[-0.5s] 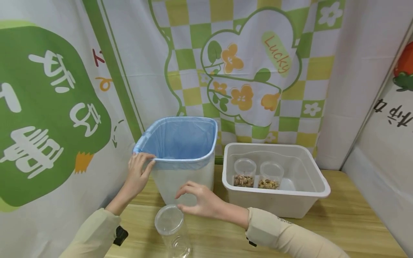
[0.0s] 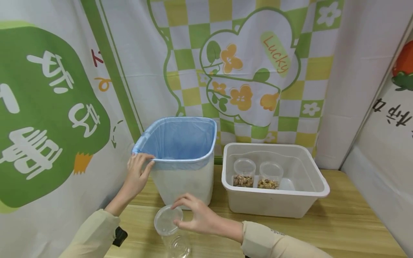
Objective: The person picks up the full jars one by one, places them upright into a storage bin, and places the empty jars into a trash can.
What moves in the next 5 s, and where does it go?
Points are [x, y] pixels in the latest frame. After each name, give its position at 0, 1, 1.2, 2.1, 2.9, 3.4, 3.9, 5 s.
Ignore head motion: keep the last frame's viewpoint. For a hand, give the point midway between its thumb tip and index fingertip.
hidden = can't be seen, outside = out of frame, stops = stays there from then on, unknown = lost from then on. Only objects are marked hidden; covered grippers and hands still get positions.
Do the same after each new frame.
tall empty clear plastic jar with lid: [174, 234] [174, 234] [173, 234] [178, 232] [185, 222] [190, 215] [195, 202] [204, 172]
right hand: [169, 213] [166, 223] [165, 223] [170, 221] [179, 210] [184, 202] [190, 188] [207, 152]

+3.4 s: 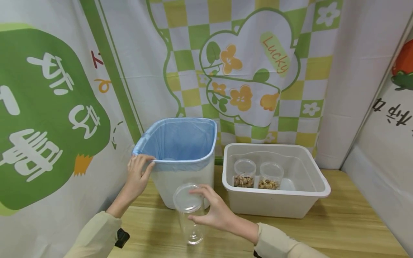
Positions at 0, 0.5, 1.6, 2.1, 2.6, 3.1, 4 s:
tall empty clear plastic jar with lid: [191, 216] [196, 203] [205, 173] [209, 156] [208, 135] [201, 128] [190, 140]
right hand: [185, 202] [191, 188] [208, 152] [219, 131] [225, 111] [213, 106] [193, 124]

